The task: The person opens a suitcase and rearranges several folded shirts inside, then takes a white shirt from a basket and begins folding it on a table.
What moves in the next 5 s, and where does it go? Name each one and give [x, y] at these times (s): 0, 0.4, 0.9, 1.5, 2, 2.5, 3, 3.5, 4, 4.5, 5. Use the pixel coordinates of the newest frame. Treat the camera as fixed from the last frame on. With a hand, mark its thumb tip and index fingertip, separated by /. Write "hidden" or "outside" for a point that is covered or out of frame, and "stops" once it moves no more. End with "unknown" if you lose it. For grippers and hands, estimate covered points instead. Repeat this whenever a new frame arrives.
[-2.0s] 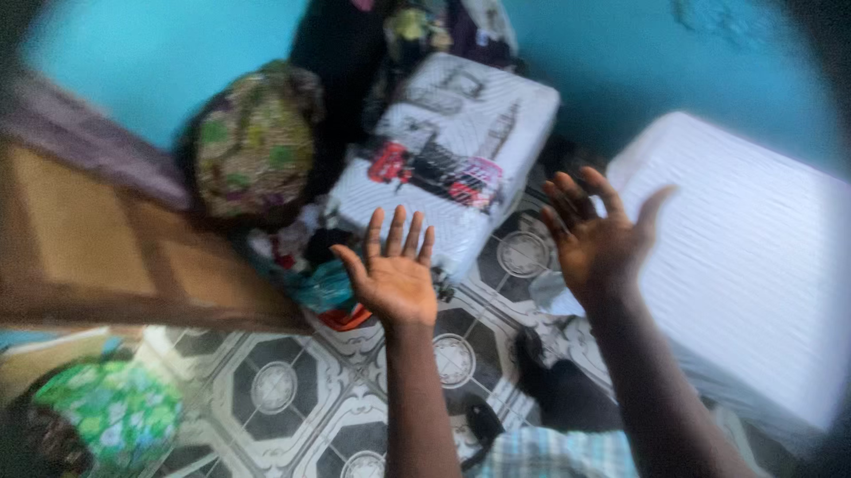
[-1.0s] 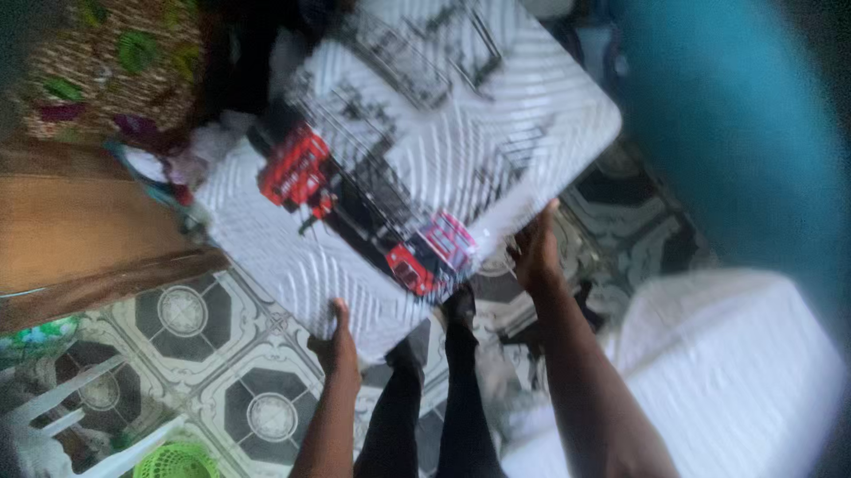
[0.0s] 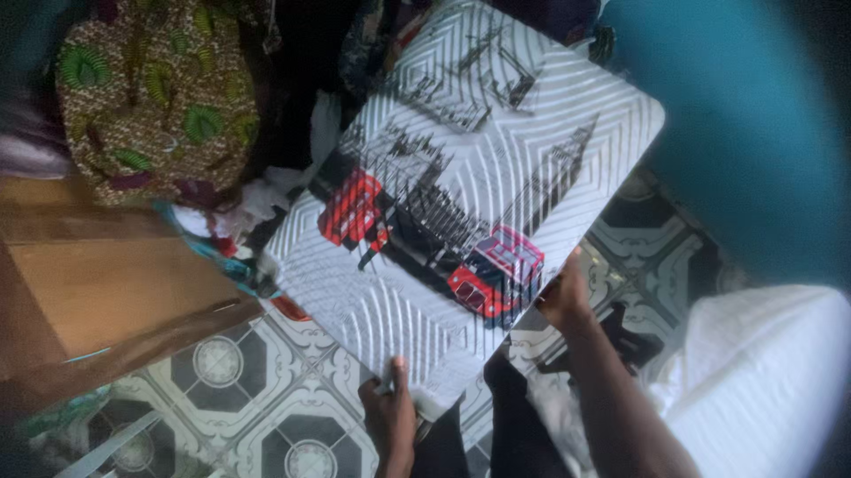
white suitcase with London print and gray lining: [463, 202] [472, 208] [395, 143] [172, 24] outside [248, 15] [236, 38] stops
left hand: [399, 363]/[375, 383] [446, 368]/[383, 326] [422, 233]/[396, 144] outside outside outside [178, 74]/[191, 105] [290, 179]/[276, 208] [284, 175]/[276, 198] [283, 159]/[304, 170] [205, 110]/[239, 118]
right hand: [581, 247]/[531, 246] [588, 263]/[558, 262] [483, 136]/[466, 145] [343, 123]/[345, 89] [290, 96]/[276, 58] [291, 74]/[285, 56] [316, 96]/[304, 65] [400, 54]/[435, 28] [389, 36]/[409, 38] outside outside

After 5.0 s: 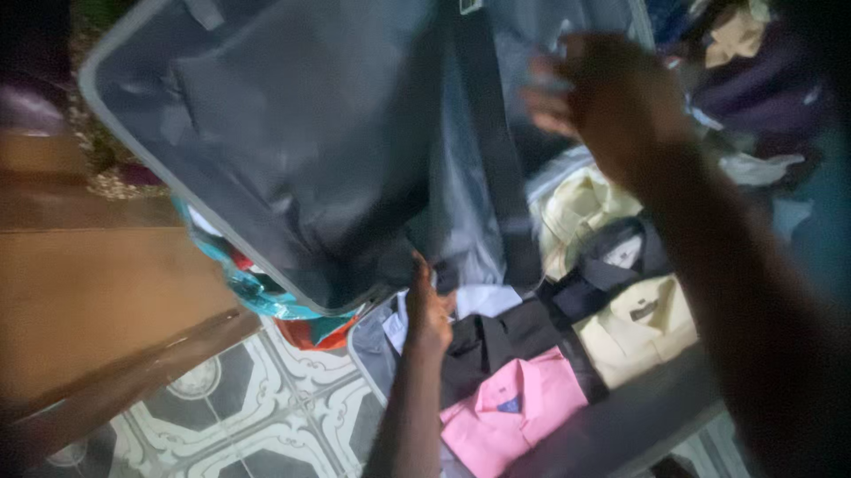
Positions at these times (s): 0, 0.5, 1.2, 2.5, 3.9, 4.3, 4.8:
pink folded shirt: [513, 410] [513, 410] [513, 410] [513, 410] [507, 290] [476, 289] [476, 289]
light blue folded shirt: [463, 308] [463, 308] [463, 308] [463, 308] [463, 308] [463, 308] [396, 169]
black folded shirt: [495, 344] [495, 344] [495, 344] [495, 344] [495, 344] [463, 229] [435, 233]
left hand: [416, 256]/[429, 251] [238, 208]/[292, 179] [383, 137]/[373, 113] [441, 248]/[433, 244] [450, 287]/[433, 271] [398, 248]/[368, 239] [372, 223]/[363, 226]
right hand: [556, 98]/[554, 61] [590, 328]/[582, 311] [559, 314]/[556, 305] [526, 206]/[533, 179] [547, 252]/[549, 224] [512, 209]/[515, 187] [454, 181]/[467, 171]

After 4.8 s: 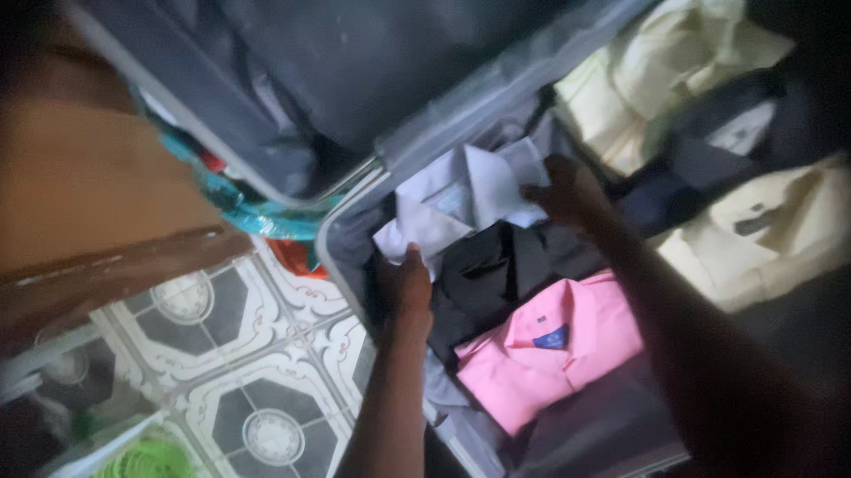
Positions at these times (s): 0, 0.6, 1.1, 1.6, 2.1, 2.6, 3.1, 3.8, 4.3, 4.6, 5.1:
pink folded shirt: [549, 348] [549, 348] [549, 348] [549, 348] [549, 348] [533, 298] [543, 326] [543, 326] [543, 326] [552, 314] [547, 317]
light blue folded shirt: [461, 199] [467, 213] [463, 184] [466, 169] stops
black folded shirt: [505, 272] [505, 272] [505, 272] [510, 267] [503, 231] [486, 218] [494, 225] [518, 250] [519, 244] [520, 228] [520, 228]
left hand: [413, 245]/[400, 244] [417, 259]/[397, 243] [403, 232]/[377, 211] [452, 288]/[431, 264] [457, 263]/[432, 249] [466, 308]/[451, 289] [448, 268]/[425, 238] [452, 284]/[431, 277] [442, 269]/[421, 248] [481, 294]/[469, 287] [469, 327]/[458, 312]
right hand: [523, 193]/[540, 179] [546, 197]/[553, 175] [537, 169]/[556, 134] [576, 256]/[602, 220] [571, 211]/[597, 180] [588, 279]/[618, 230] [596, 260]/[602, 227] [599, 275]/[603, 261] [601, 260]/[607, 245] [600, 294]/[622, 253] [600, 298]/[615, 270]

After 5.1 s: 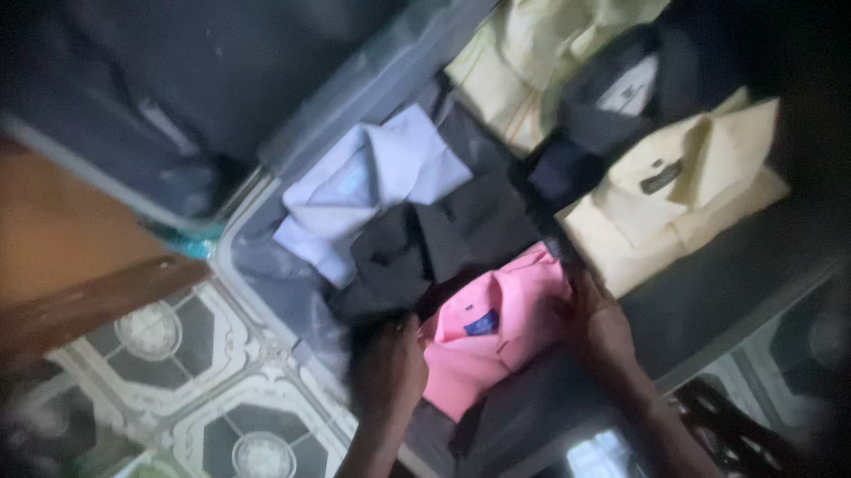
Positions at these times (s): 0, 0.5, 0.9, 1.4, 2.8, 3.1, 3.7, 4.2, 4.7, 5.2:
pink folded shirt: [492, 328] [509, 324] stops
cream folded shirt with black label: [674, 190] [624, 177] [620, 179] [636, 203] stops
navy folded shirt: [618, 106] [618, 106] [618, 106] [591, 122] [597, 121] [588, 125] [557, 134] [571, 131] [571, 131] [551, 108]
pale yellow striped folded shirt: [539, 64] [539, 64] [539, 64] [539, 64] [539, 64] [539, 64] [539, 64] [509, 61] [497, 57] [477, 79]
left hand: [425, 341]/[413, 326] [537, 230]/[500, 207] [538, 231]/[516, 216] [538, 208]/[500, 190] [556, 213]/[543, 207] [544, 204]/[520, 194] [503, 202]/[476, 183] [451, 118]/[442, 126] [440, 99]/[420, 100] [510, 170]/[472, 161]
right hand: [556, 296]/[568, 265] [668, 191]/[695, 154] [674, 176]/[690, 169] [633, 124]/[634, 83] [647, 89]/[664, 64] [656, 95]/[664, 69] [642, 70]/[646, 23] [547, 14]/outside outside [587, 28]/[585, 10]

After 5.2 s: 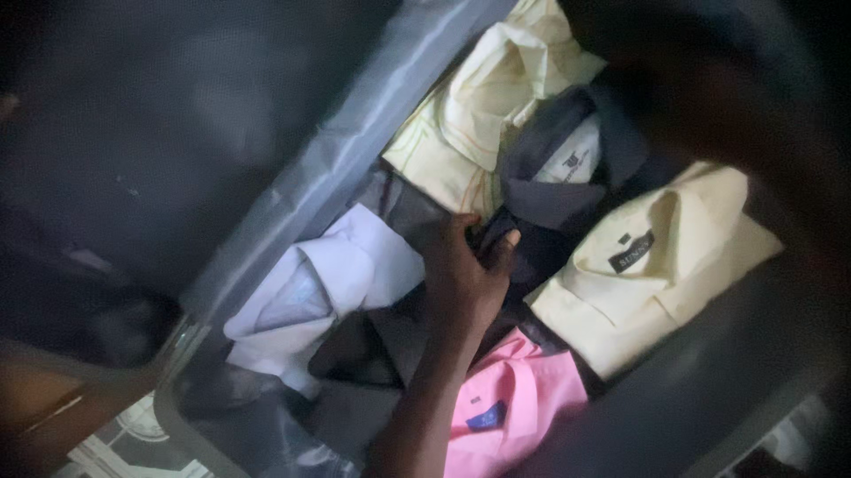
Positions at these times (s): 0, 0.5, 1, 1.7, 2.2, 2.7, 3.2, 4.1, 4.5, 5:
pink folded shirt: [505, 412] [505, 412] [505, 412] [505, 412] [505, 412] [485, 442] [494, 453] [482, 467] [474, 462] [494, 448]
cream folded shirt with black label: [652, 268] [652, 268] [631, 272] [617, 259] [719, 303] stops
navy folded shirt: [569, 170] [541, 172] [641, 195] stops
left hand: [516, 239]/[473, 225] [496, 239]/[460, 218] [556, 301]/[531, 291] [547, 298]/[534, 296] [479, 340]/[468, 353] [417, 477]/[400, 464] [389, 468]/[390, 465] [388, 459]/[386, 462] outside/[388, 461] [412, 477]/[410, 458]
right hand: [617, 80]/[615, 60] [703, 157]/[704, 120] [714, 247]/[714, 229] [711, 242]/[737, 203] [601, 361]/[606, 342] [542, 374]/[553, 352] [590, 366]/[587, 361] [564, 391]/[562, 378] [553, 420]/[565, 396] [572, 446]/[584, 420]

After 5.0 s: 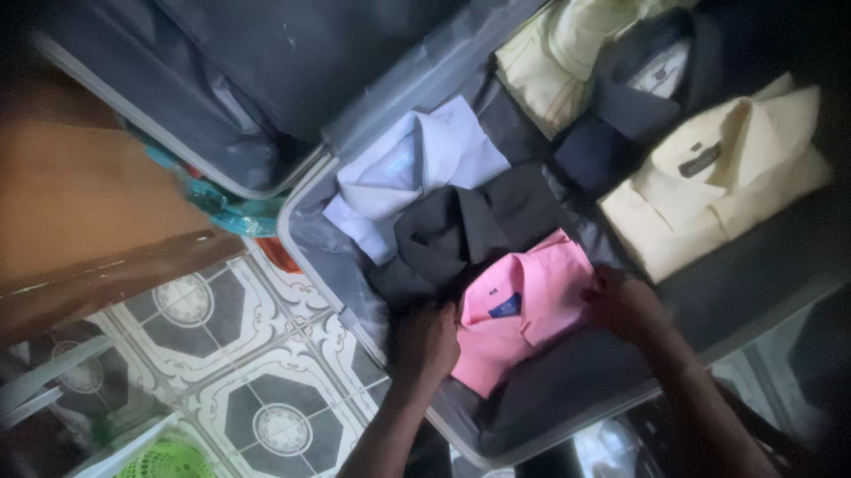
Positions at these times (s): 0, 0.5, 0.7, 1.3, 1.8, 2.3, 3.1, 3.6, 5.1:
pink folded shirt: [516, 309] [512, 304] [521, 298] [538, 328] [538, 328] [538, 328] hidden hidden hidden
left hand: [453, 326]/[450, 314] [463, 364]/[465, 355] [473, 370]/[469, 356] [491, 353]/[499, 299] unknown
right hand: [580, 297]/[588, 279] [577, 281]/[575, 274] [599, 256]/[598, 239] outside/[725, 395] unknown

